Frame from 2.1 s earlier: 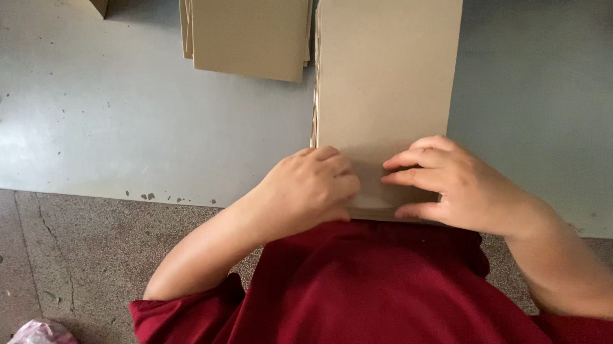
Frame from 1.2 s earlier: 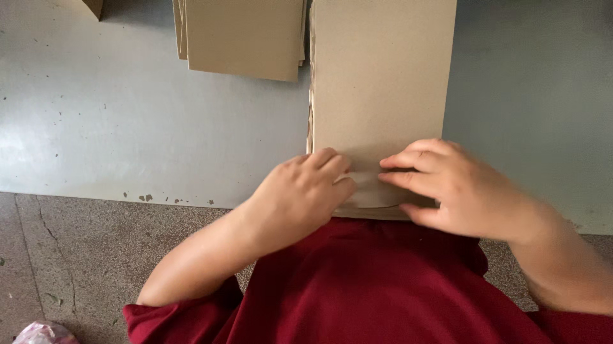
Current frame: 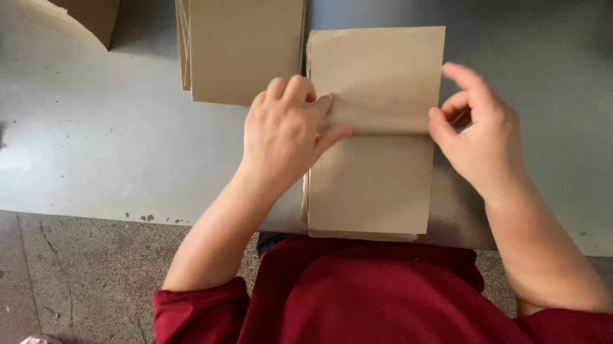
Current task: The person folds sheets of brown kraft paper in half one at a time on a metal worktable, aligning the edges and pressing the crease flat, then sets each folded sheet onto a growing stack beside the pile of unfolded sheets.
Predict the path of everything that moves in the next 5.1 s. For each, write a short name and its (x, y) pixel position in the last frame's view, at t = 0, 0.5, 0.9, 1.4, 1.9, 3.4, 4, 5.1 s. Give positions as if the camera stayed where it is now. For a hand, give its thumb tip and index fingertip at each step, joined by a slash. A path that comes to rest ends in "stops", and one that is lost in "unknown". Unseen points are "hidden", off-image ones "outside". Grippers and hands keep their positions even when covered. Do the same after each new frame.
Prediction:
brown kraft paper sheet: (375, 86) (376, 76) (379, 82) (258, 73) (226, 45) (226, 45) (226, 45) hidden
brown kraft paper sheet: (370, 182) (370, 182) (370, 182) (370, 182) (370, 182) (371, 74) (371, 75) (262, 75)
left hand: (340, 124)/(326, 99) (323, 125)/(317, 124) (310, 130)/(319, 108) (189, 49)/(194, 42) unknown
right hand: (435, 111)/(447, 77) (346, 129)/(340, 120) (439, 135)/(444, 133) (386, 236)/(384, 209) (393, 234)/(382, 209) (415, 92)/(453, 26) (375, 136)/(375, 131) (381, 242)/(375, 214)

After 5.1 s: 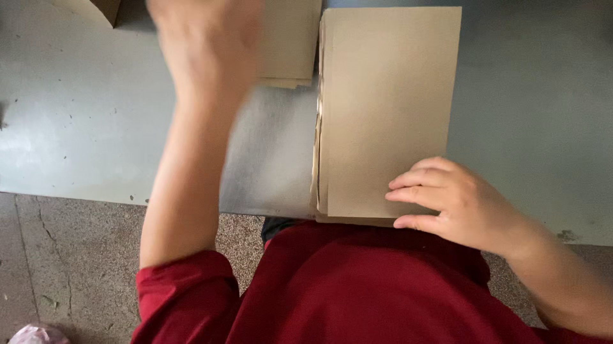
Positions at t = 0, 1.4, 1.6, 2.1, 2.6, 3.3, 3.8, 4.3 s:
brown kraft paper sheet: (389, 113) (390, 123) (388, 124) (388, 123) (389, 124) (387, 83) (393, 86) (401, 82)
left hand: (239, 7)/outside (348, 221)/(352, 200) (345, 210)/(348, 205) (348, 201)/(354, 195) (344, 211)/(345, 206) (346, 108)/(332, 69) (365, 128)/(355, 107) (349, 131)/(354, 117)
right hand: (393, 229)/(388, 202) (400, 228)/(406, 193) (402, 226)/(405, 194) (405, 228)/(404, 195) (411, 219)/(402, 189) (430, 113)/(465, 70) (431, 112)/(440, 89) (392, 125)/(392, 122)

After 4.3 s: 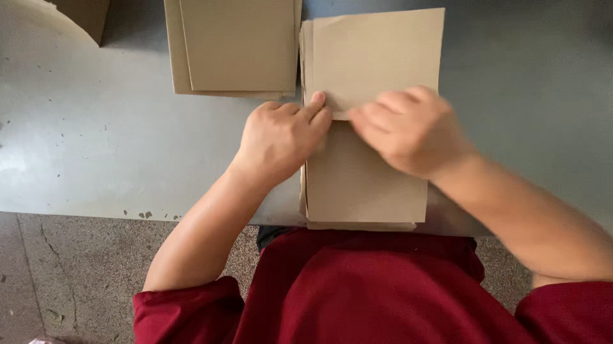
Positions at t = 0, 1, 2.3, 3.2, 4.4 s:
brown kraft paper sheet: (375, 67) (218, 73) (218, 73) (218, 73) hidden
brown kraft paper sheet: (364, 180) (364, 180) (325, 100) (322, 101) (212, 103)
right hand: (365, 119)/(365, 116) (401, 221)/(393, 191) (375, 104)/(395, 60) (313, 141)/(310, 133) (347, 244)/(344, 218)

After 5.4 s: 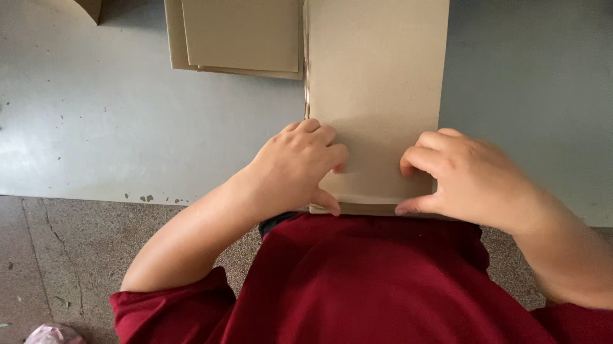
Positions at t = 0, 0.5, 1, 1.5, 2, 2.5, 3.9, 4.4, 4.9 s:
brown kraft paper sheet: (375, 100) (380, 99) (384, 98) (381, 94) (383, 74) (388, 47) (243, 28) hidden hidden
stack of folded kraft sheets: (236, 38) (236, 38) (236, 38) (236, 38) (236, 38) (236, 38) (236, 38) (230, 8) (135, 28)
left hand: (333, 211)/(333, 168) (331, 214)/(336, 171) (335, 206)/(337, 172) (320, 189)/(338, 168) (327, 129)/(338, 111) (334, 73)/(335, 60) outside outside (155, 29)/outside
right hand: (394, 213)/(410, 172) (403, 213)/(413, 174) (411, 208)/(419, 172) (426, 203)/(395, 161) (435, 133)/(434, 109) (429, 76)/(460, 15) (396, 214)/(390, 187) unknown

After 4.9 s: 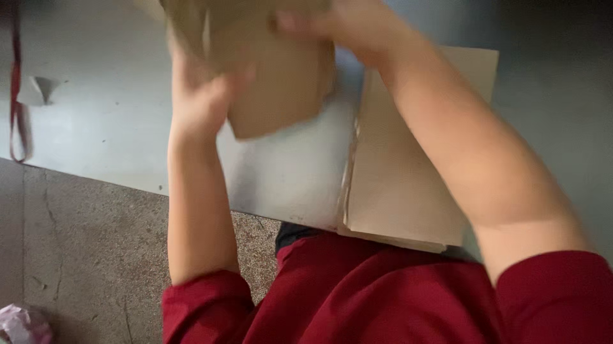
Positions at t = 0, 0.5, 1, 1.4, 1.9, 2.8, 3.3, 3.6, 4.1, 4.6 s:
stack of folded kraft sheets: (268, 62) (269, 117) (270, 123) (273, 147) (280, 133) (218, 96) (265, 47) (272, 59) stops
left hand: (263, 58)/outside (275, 148)/(217, 115) (271, 160)/(198, 115) (275, 170)/(190, 131) (289, 156)/(252, 126) (227, 154)/(232, 127) (250, 68)/(220, 72) (355, 225)/(355, 214) (368, 218)/(360, 210) (363, 232)/(368, 211)
right hand: (240, 18)/outside (271, 148)/(273, 22) (287, 170)/(254, 42) (297, 165)/(290, 113) (264, 138)/(278, 79) (308, 160)/(293, 74) (400, 245)/(404, 211) (403, 242)/(401, 213) (415, 230)/(411, 220) (422, 236)/(409, 216)

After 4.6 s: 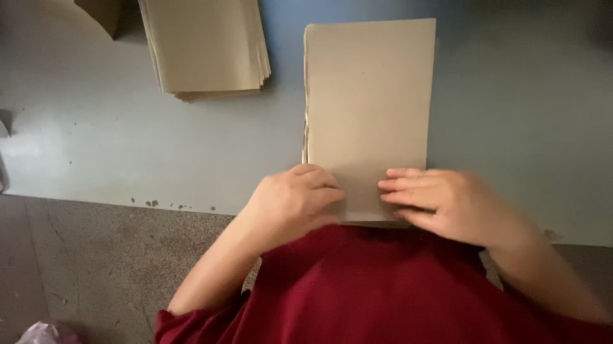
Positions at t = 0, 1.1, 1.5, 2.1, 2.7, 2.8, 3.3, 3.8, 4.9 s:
brown kraft paper sheet: (368, 121) (371, 119) (369, 96) (372, 75) (367, 68) (366, 67) (380, 74) (216, 40) (203, 56)
brown kraft paper sheet: hidden hidden (363, 175) (363, 175) (363, 175) (363, 175) (363, 175) (363, 175) (370, 121)
left hand: (335, 220)/(337, 198) (338, 231)/(336, 201) (329, 140)/(327, 115) (339, 98)/(326, 84) (330, 124)/(327, 115) (325, 120)/(329, 112) (323, 117)/(343, 96) (155, 36)/outside (340, 217)/(341, 195)
right hand: (401, 216)/(385, 196) (409, 214)/(396, 191) (406, 177)/(424, 124) (421, 105)/(443, 53) (357, 117)/(360, 109) (354, 118)/(352, 111) (429, 125)/(434, 122) (349, 226)/(352, 196) (374, 224)/(362, 189)

